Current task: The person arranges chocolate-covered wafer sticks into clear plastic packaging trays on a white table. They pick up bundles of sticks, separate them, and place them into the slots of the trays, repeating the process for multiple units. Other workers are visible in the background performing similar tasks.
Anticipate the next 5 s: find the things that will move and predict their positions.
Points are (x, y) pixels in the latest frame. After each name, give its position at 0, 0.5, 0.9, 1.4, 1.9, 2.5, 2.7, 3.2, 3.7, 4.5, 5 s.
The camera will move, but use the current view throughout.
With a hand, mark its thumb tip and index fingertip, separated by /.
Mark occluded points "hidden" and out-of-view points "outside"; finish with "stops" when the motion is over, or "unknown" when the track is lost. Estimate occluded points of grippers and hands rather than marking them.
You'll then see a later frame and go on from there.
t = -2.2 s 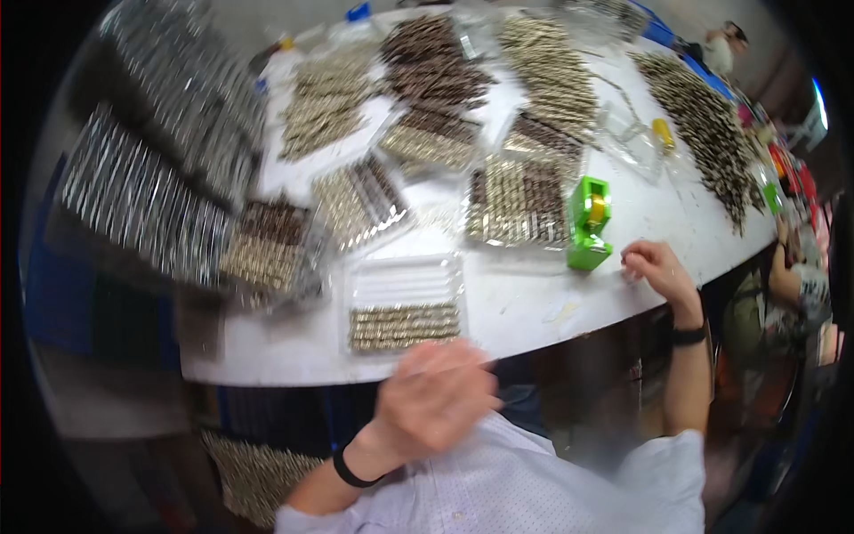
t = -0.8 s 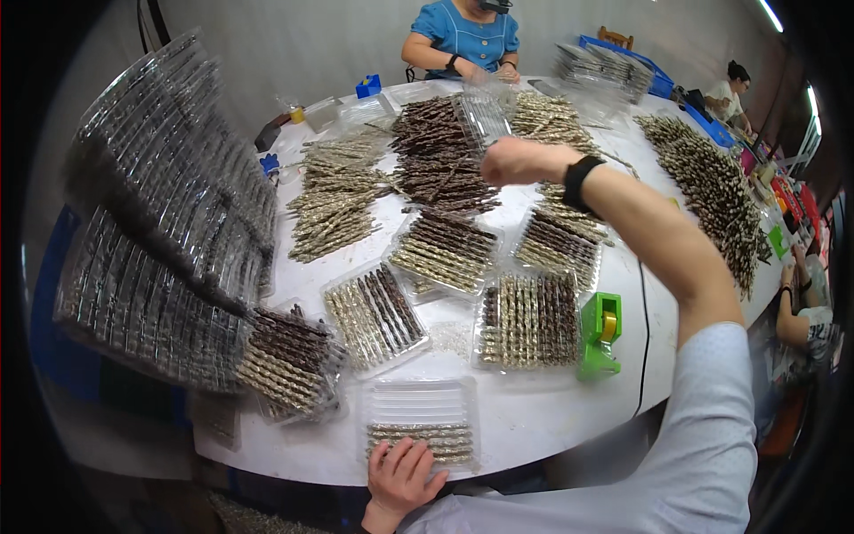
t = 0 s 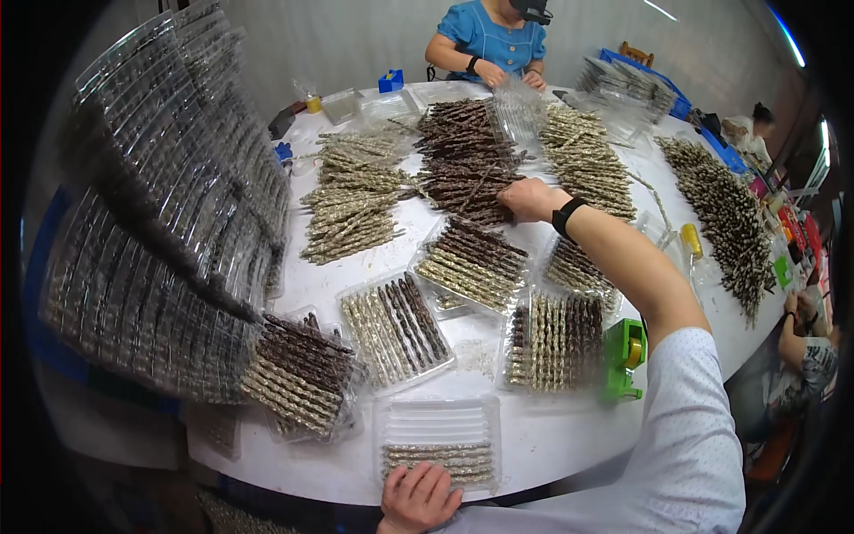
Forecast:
bundle of dark chocolate wafer sticks: hidden (497, 196) (509, 196) (597, 189) (581, 391) (544, 449) (539, 444) (536, 431) (555, 457) (539, 465) (485, 418)
left hand: (456, 488)/(447, 475) (455, 488)/(447, 476) (457, 488)/(447, 476) (457, 481)/(447, 469) (519, 474)/(497, 422) (576, 465)/(576, 439) (570, 453)/(565, 441) (552, 448)/(550, 448) (538, 486)/(545, 479) (529, 479)/(500, 427) (473, 476)/(460, 449)
right hand: (515, 208)/(512, 205) (509, 215)/(508, 208) (525, 212)/(523, 208) (604, 214)/(613, 217) (577, 446)/(572, 442) (545, 499)/(532, 500) (568, 475)/(521, 484) (593, 442)/(541, 419) (542, 478)/(542, 467) (513, 484)/(513, 475) (469, 424)/(473, 411)

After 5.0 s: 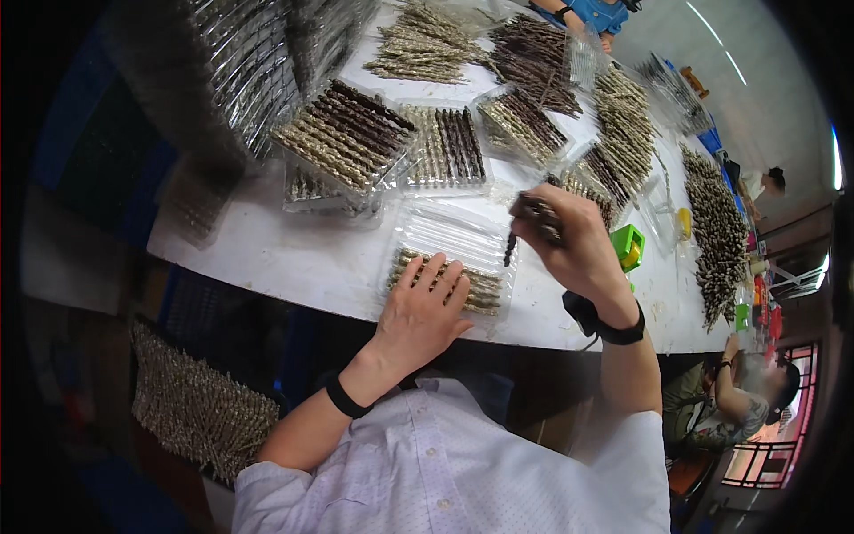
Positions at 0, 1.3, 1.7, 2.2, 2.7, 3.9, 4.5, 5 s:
clear plastic slotted tray: (451, 259) (452, 283) (457, 283) (458, 287) (458, 284) stops
bundle of dark chocolate wafer sticks: (532, 222) (450, 263) (480, 238) (466, 253) (495, 228) (505, 222) (506, 217) (535, 220)
left hand: (464, 323)/(465, 282) (466, 338)/(467, 307) (465, 348)/(478, 301) (464, 335)/(478, 299) (464, 350)/(486, 302) (472, 354)/(496, 300) (472, 351)/(492, 295) (512, 321)/(507, 305)
right hand: (514, 225)/(523, 212) (457, 275)/(455, 255) (469, 253)/(479, 238) (463, 265)/(472, 252) (474, 244)/(499, 241) (478, 240)/(509, 237) (483, 241)/(504, 230) (532, 170)/(519, 196)

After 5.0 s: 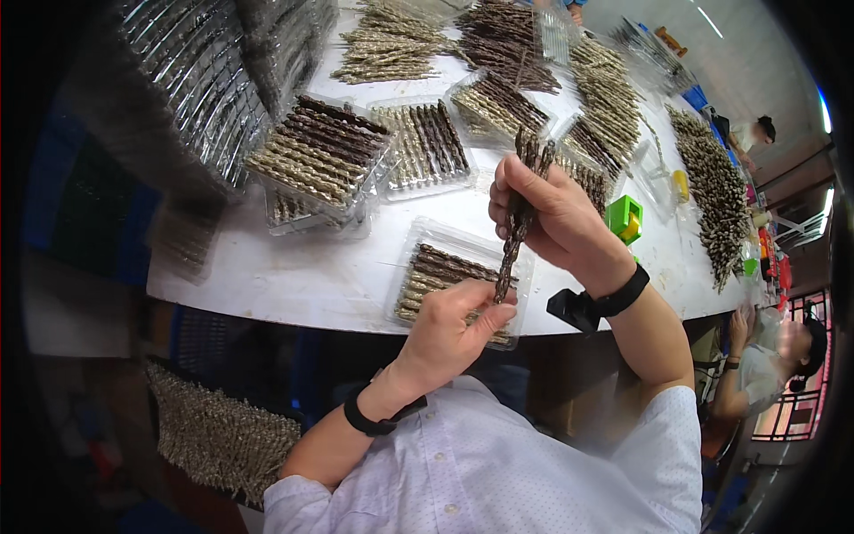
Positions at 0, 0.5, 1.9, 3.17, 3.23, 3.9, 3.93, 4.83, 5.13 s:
bundle of dark chocolate wafer sticks: (522, 207) (534, 233) (479, 233) (483, 223) (472, 224) (482, 206) (482, 207) (464, 239) hidden
left hand: (513, 314)/(506, 297) (501, 326)/(510, 313) (480, 344)/(487, 285) (480, 344)/(489, 286) (480, 344)/(489, 286) (480, 343)/(489, 286) (481, 343)/(489, 286) (481, 344)/(491, 287) (471, 345)/(484, 291)
right hand: (511, 155)/(502, 184) (513, 198)/(514, 230) (469, 251)/(485, 237) (473, 227)/(482, 219) (469, 231)/(481, 224) (461, 212)/(472, 205) (460, 215)/(471, 206) (465, 238)/(467, 232) (498, 249)/(503, 242)

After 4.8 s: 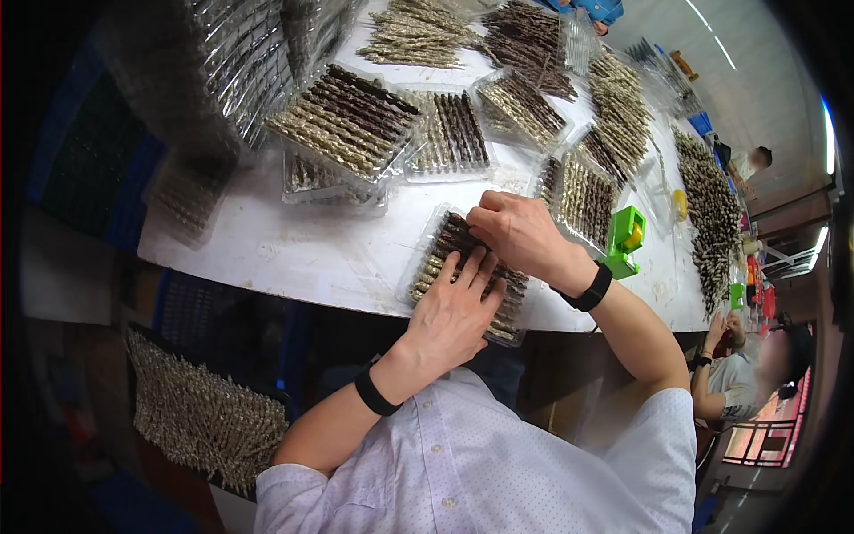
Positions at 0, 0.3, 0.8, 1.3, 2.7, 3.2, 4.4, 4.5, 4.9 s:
clear plastic slotted tray: (472, 276) (465, 278) (468, 268) (456, 224) (562, 310) (623, 308) (649, 266) stops
clear plastic slotted tray: (655, 195) (655, 195) (655, 195) (655, 195) (693, 317) (689, 379) (586, 268) (571, 260) (533, 252)
clear plastic tray lid: hidden (656, 193) (656, 193) (656, 193) (690, 314) (688, 377) (581, 257) (567, 249) (531, 245)
left hand: (483, 336)/(499, 280) (473, 336)/(492, 284) (472, 334)/(482, 273) (461, 282)/(467, 224) (547, 356)/(572, 319) (614, 340)/(630, 311) (563, 306)/(558, 297) (547, 298)/(542, 286) (507, 263)/(502, 254)
right hand: (479, 229)/(482, 223) (512, 243)/(518, 237) (508, 342)/(510, 319) (642, 271)/(642, 268) (671, 349)/(663, 351) (657, 409)/(651, 410) (555, 353)/(558, 349) (546, 347)/(549, 343) (525, 332)/(533, 333)

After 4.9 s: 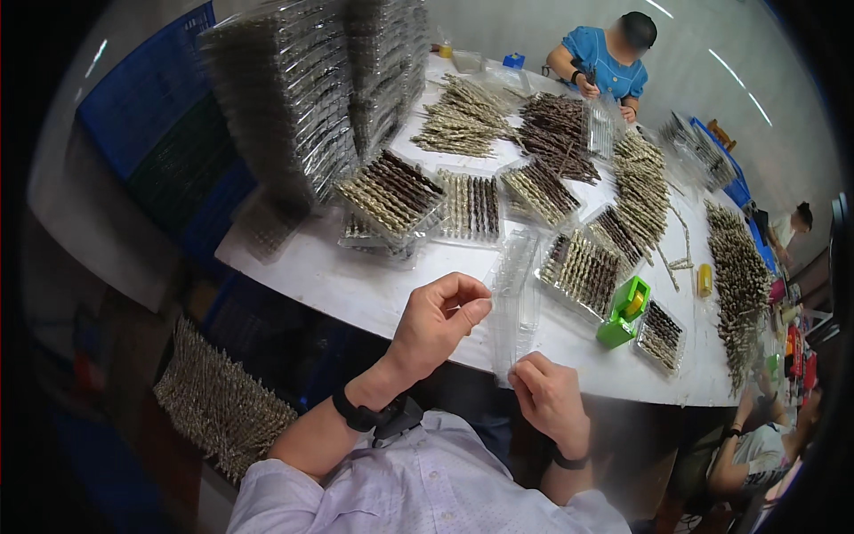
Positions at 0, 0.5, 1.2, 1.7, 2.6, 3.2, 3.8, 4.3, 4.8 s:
clear plastic slotted tray: (514, 302) (494, 307) (485, 313) (480, 313) (465, 295) (457, 291) (456, 289) (459, 297) (455, 288)
clear plastic tray lid: (518, 299) (497, 305) (594, 280) (626, 252) (663, 244) hidden hidden hidden hidden
bundle of white chocolate wafer sticks: hidden hidden hidden hidden hidden (465, 124) (470, 128) (501, 119) (490, 284)
left hand: (486, 306)/(485, 299) (452, 292)/(452, 302) (420, 311)/(420, 308) (455, 372)/(470, 349) (441, 341)/(452, 331) (454, 355)/(457, 345) (455, 353)/(457, 343) (447, 351)/(453, 342) (441, 337)/(446, 323)
right hand: (513, 378)/(519, 379) (538, 359)/(541, 361) (625, 332)/(611, 349) (653, 304)/(657, 311) (668, 244)/(672, 248) (483, 129)/(479, 128) (470, 137)/(480, 130) (486, 128)/(488, 130) (482, 305)/(491, 302)

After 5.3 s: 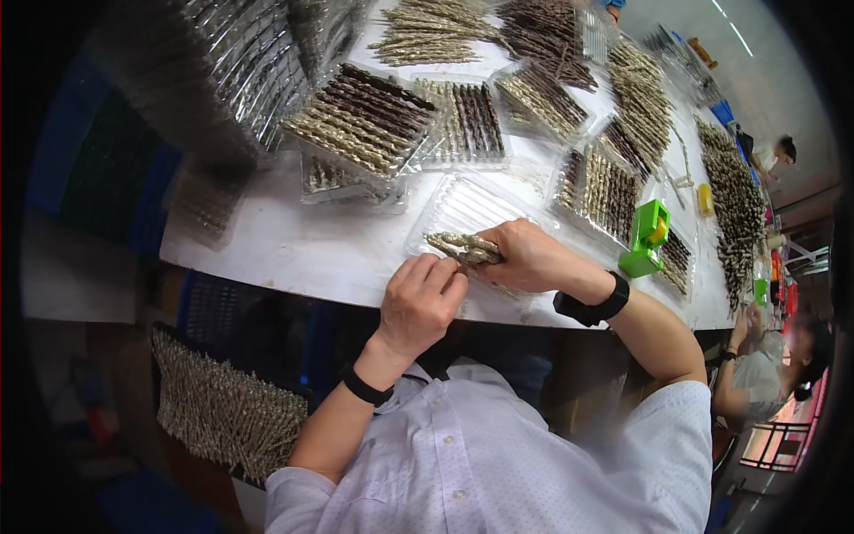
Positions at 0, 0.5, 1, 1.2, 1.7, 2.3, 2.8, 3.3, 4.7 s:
bundle of white chocolate wafer sticks: (470, 250) (507, 212) (498, 221) (506, 207) (459, 236) (520, 221) (528, 211) (529, 218) (511, 227)
left hand: (454, 286)/(459, 276) (456, 279)/(461, 269) (457, 284)/(458, 278) (460, 285)/(459, 278) (466, 289)/(468, 276) (478, 296)/(478, 270) (478, 296)/(477, 268) (519, 314)/(509, 296) (491, 304)/(495, 285)
right hand: (484, 272)/(482, 260) (498, 239)/(514, 231) (488, 240)/(495, 235) (487, 230)/(497, 226) (467, 253)/(476, 240) (496, 243)/(520, 243) (497, 221)/(522, 231) (490, 199)/(516, 223) (514, 240)/(530, 233)

